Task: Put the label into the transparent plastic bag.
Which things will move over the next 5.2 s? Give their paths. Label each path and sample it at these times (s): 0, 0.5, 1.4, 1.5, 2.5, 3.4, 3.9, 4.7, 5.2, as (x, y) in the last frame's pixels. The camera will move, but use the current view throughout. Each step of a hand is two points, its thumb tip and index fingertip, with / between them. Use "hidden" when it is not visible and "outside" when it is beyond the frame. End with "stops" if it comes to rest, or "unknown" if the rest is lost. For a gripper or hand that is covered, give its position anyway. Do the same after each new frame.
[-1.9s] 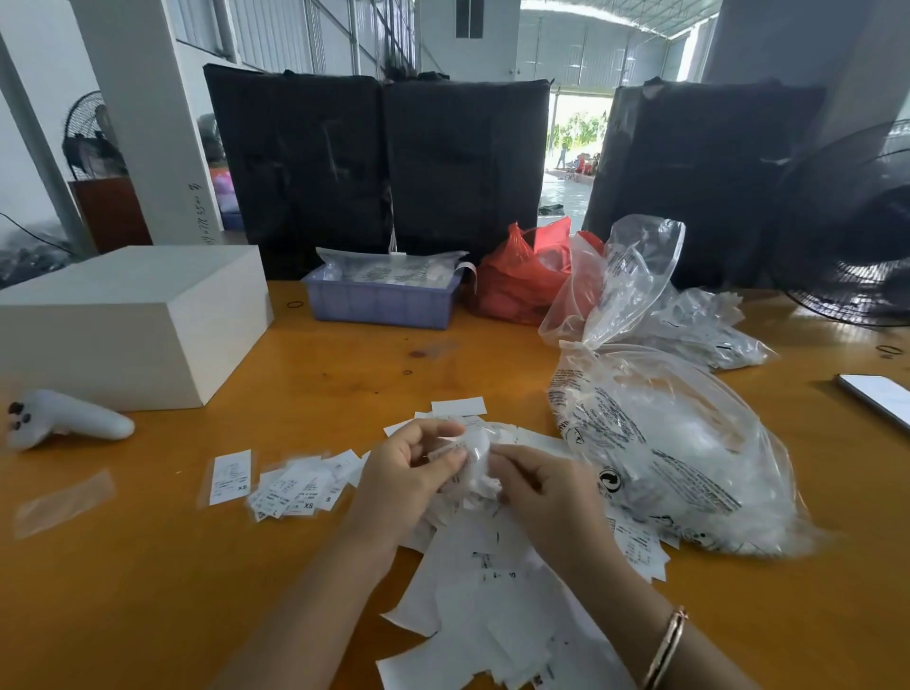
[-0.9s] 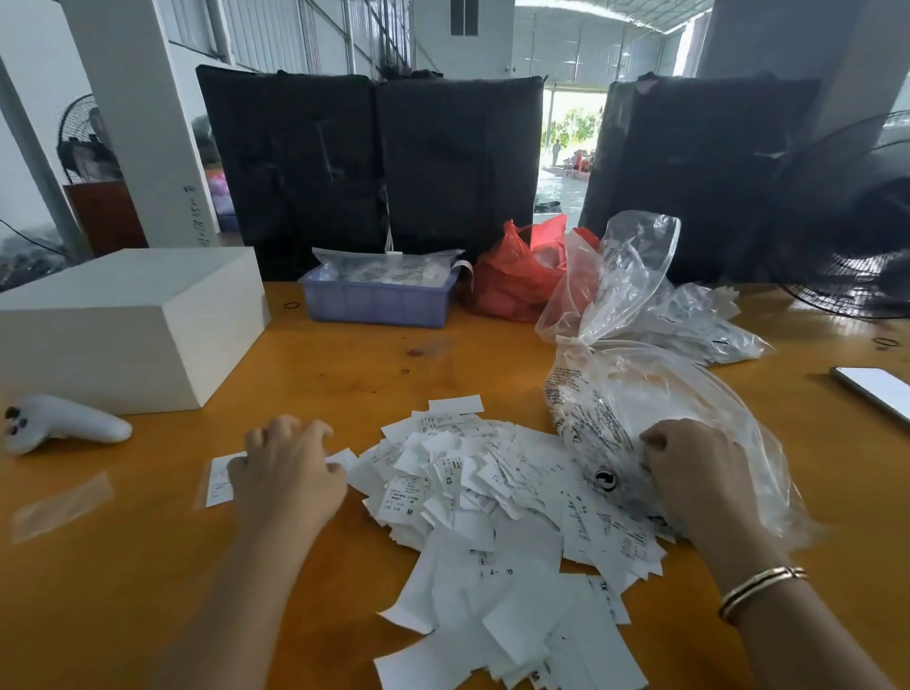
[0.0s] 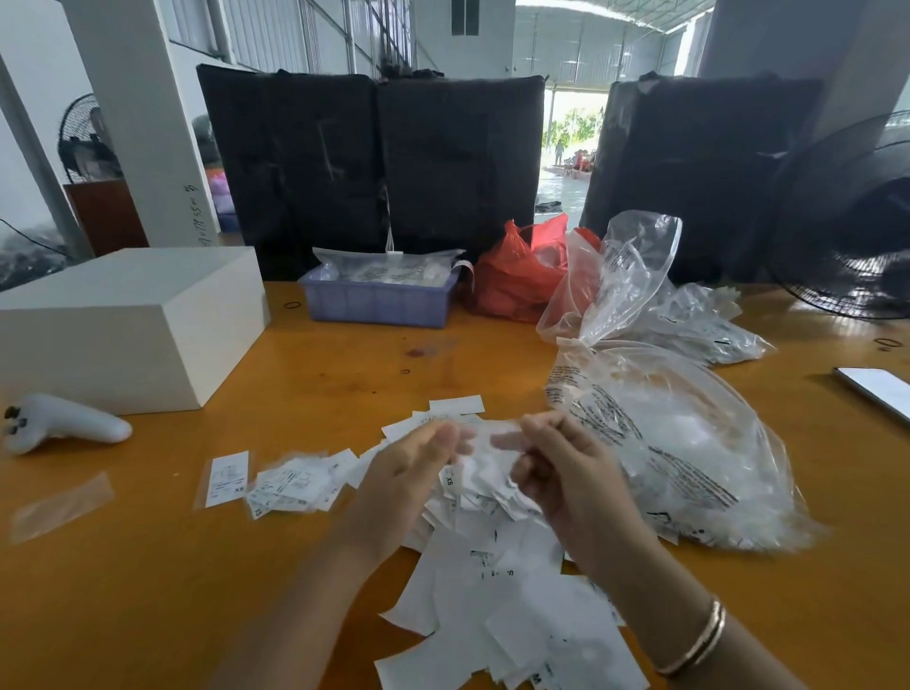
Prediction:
small transparent plastic bag: (486, 435) (473, 460) (425, 422) (420, 410) (419, 411) (440, 451) (462, 460) (447, 445) (449, 442)
white printed label: hidden hidden hidden hidden hidden (478, 444) (487, 451) (514, 426) (506, 428)
left hand: (454, 421)/(487, 434) (471, 449)/(472, 459) (425, 415)/(435, 427) (411, 406)/(421, 412) (415, 414)/(417, 416) (448, 436)/(456, 435) (466, 448)/(467, 449) (461, 448)/(458, 428) (461, 443)/(464, 423)
right hand: (521, 427)/(519, 437) (481, 457)/(468, 458) (485, 457)/(479, 468) (474, 476)/(470, 457) (438, 487)/(443, 493) (491, 451)/(480, 434) (490, 457)/(502, 395) (508, 438)/(515, 431) (501, 441)/(501, 433)

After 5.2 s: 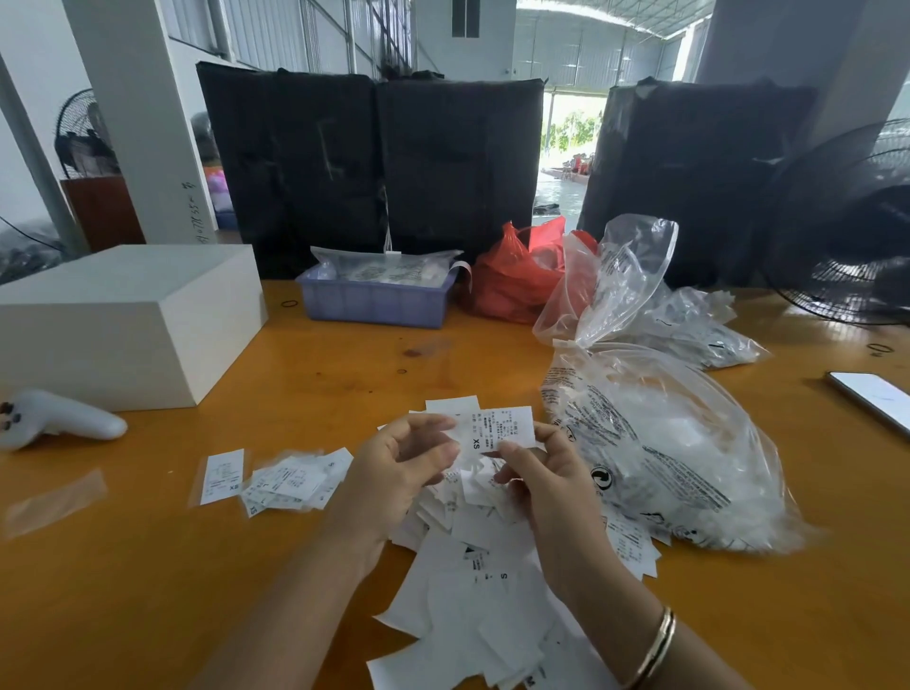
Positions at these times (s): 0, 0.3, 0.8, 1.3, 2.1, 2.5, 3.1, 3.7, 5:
small transparent plastic bag: (445, 441) (449, 444) (447, 440) (434, 434) (426, 431) (428, 431) (434, 431) (439, 426) (446, 440)
white printed label: (502, 428) (480, 449) (517, 421) (507, 424) (509, 423) (504, 424) (478, 443) (504, 422) (480, 452)
left hand: (457, 443)/(460, 422) (458, 442)/(463, 421) (460, 444)/(457, 422) (456, 442)/(453, 415) (447, 436)/(441, 409) (448, 438)/(444, 411) (429, 425)/(434, 408) (445, 429)/(447, 410) (457, 436)/(451, 407)
right hand: (497, 441)/(497, 433) (488, 438)/(486, 467) (517, 430)/(520, 431) (508, 433)/(507, 435) (510, 436)/(512, 436) (505, 437)/(502, 433) (481, 458)/(479, 450) (503, 442)/(506, 442) (476, 448)/(476, 461)

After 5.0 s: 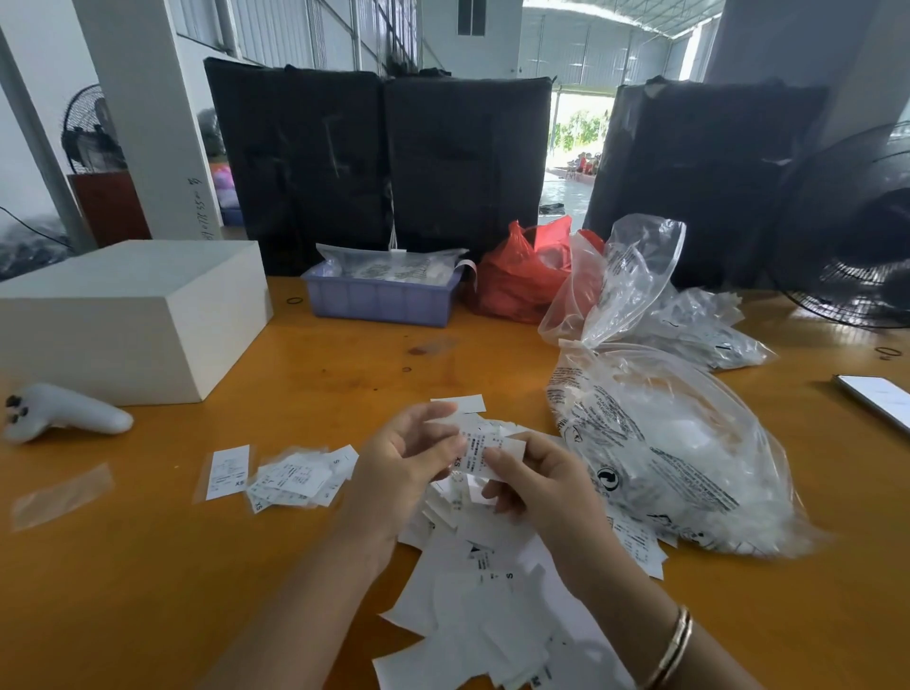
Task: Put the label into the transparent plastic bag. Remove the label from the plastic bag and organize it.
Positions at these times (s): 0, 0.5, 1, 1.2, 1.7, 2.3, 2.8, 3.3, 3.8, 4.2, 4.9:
small transparent plastic bag: (452, 438) (463, 445) (459, 446) (448, 445) (480, 433) (477, 455) (387, 466) (299, 477) stops
white printed label: (486, 451) (471, 448) (460, 447) (444, 445) (480, 438) (477, 458) (387, 469) (299, 480) stops
left hand: (464, 435)/(458, 405) (476, 444)/(469, 419) (485, 444)/(472, 414) (478, 440)/(462, 406) (465, 425)/(471, 417) (461, 460)/(463, 427) (311, 467)/(305, 426) (424, 452)/(439, 432) (469, 476)/(487, 455) (468, 476)/(487, 458) (502, 459)/(502, 474)
right hand: (482, 447)/(482, 460) (489, 442)/(493, 461) (489, 440)/(489, 458) (478, 453)/(477, 458) (506, 445)/(507, 441) (496, 446)/(495, 426) (578, 410)/(567, 395) (644, 402)/(621, 389) (659, 451)/(641, 419) (648, 426)/(643, 428) (497, 447)/(499, 438)

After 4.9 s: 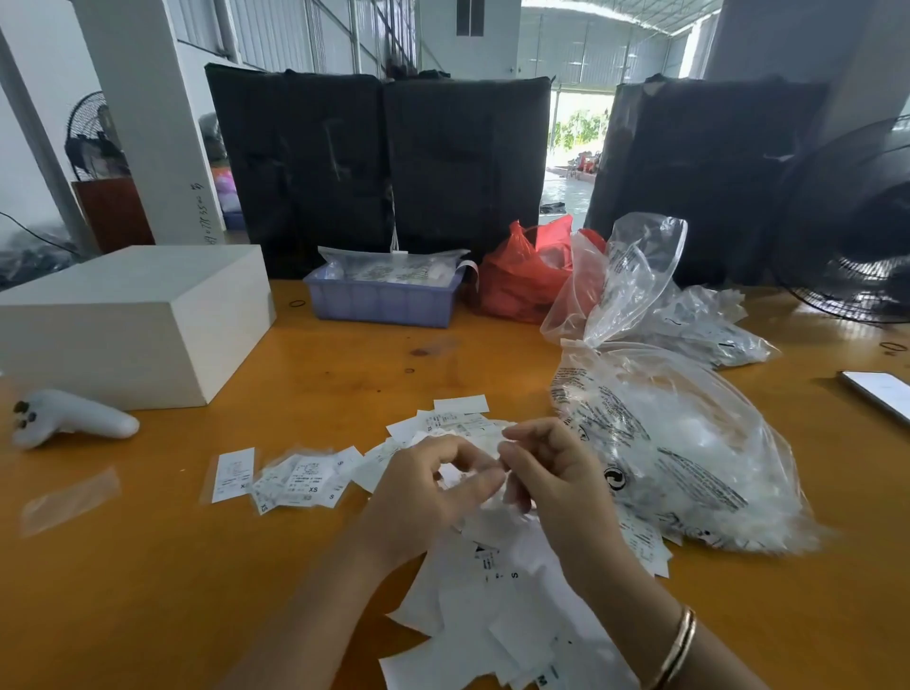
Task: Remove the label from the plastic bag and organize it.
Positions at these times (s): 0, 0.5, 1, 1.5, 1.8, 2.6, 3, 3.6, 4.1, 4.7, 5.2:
small transparent plastic bag: (498, 467) (476, 438) (423, 403) (404, 405) (391, 407) (397, 416) (403, 419) (405, 418) (412, 415) (429, 413) (440, 422)
left hand: (506, 459)/(506, 474) (489, 451)/(478, 469) (439, 422)/(439, 417) (422, 418)/(423, 408) (415, 413)/(419, 408) (423, 419)/(433, 417) (434, 421)/(440, 411) (437, 416)/(440, 408) (442, 418)/(446, 407) (465, 435)/(467, 416) (467, 436)/(475, 429)
right hand: (501, 447)/(502, 438) (489, 446)/(492, 470) (515, 445)/(502, 445) (491, 476)/(498, 489) (490, 451)/(492, 443) (489, 468)/(478, 438) (505, 449)/(497, 429) (491, 452)/(486, 431) (484, 459)/(478, 437) (497, 453)/(484, 440) (497, 445)/(504, 426)

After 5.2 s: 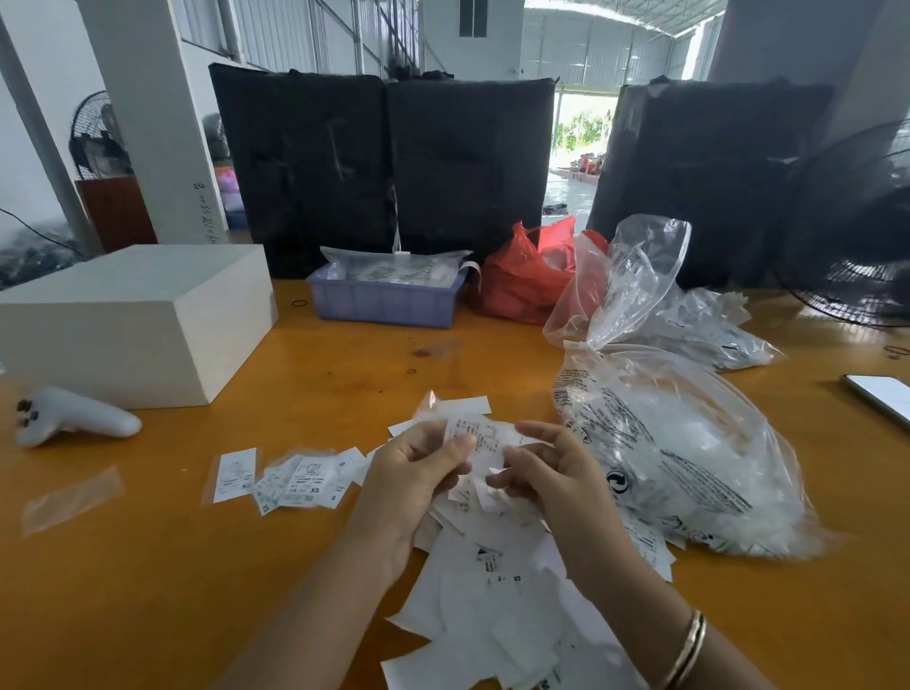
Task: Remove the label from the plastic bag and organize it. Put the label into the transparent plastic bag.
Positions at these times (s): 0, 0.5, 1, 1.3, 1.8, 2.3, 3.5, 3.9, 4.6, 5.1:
small transparent plastic bag: (444, 424) (465, 439) (489, 435) (487, 446) (475, 456) (374, 437) (323, 485) stops
white printed label: (473, 438) (466, 442) (489, 438) (487, 447) (475, 459) (376, 439) (324, 486) stops
small transparent plastic bag: hidden hidden hidden hidden hidden hidden (654, 404) (479, 453) (489, 458) (416, 415)
left hand: (471, 438)/(479, 431) (497, 449)/(479, 425) (458, 437)/(456, 420) (466, 434)/(466, 415) (452, 426)/(460, 434) (348, 406)/(356, 398) (488, 472)/(493, 459) (485, 437)/(501, 463) (497, 457)/(484, 473) (430, 414)/(432, 416)
right hand: (500, 447)/(508, 429) (492, 450)/(486, 460) (502, 458)/(505, 439) (494, 467)/(499, 441) (500, 450)/(498, 464) (588, 405)/(575, 397) (636, 390)/(633, 384) (490, 464)/(483, 495) (497, 454)/(490, 459) (496, 470)/(484, 462)

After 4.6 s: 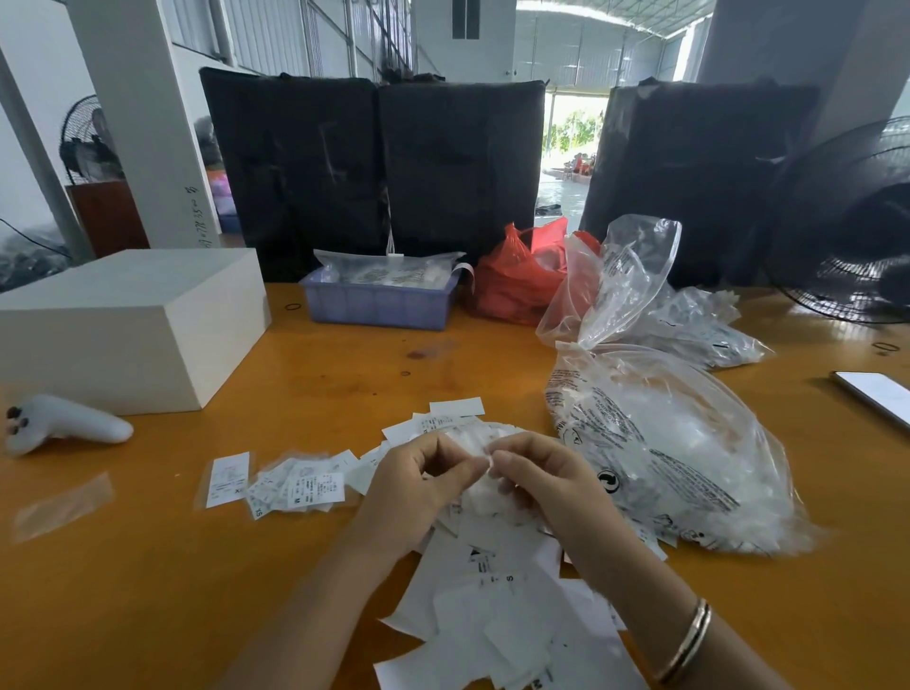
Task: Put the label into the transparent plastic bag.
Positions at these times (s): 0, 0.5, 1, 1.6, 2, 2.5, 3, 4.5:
small transparent plastic bag: (481, 458) (408, 416) (413, 409) (428, 416) (436, 437) (454, 434) (454, 438) (449, 432)
white printed label: hidden hidden hidden (497, 470) (510, 416) (496, 424) (516, 426) (505, 430)
left hand: (487, 457)/(475, 473) (422, 415)/(424, 417) (417, 418)/(419, 420) (429, 420)/(434, 423) (446, 427)/(447, 421) (463, 434)/(460, 437) (454, 440)/(466, 439) (445, 428)/(449, 430)
right hand: (488, 454)/(481, 459) (488, 469)/(476, 462) (488, 478)/(479, 437) (501, 439)/(495, 455) (527, 424)/(515, 427) (509, 438)/(505, 426) (520, 434)/(531, 434) (507, 442)/(520, 434)

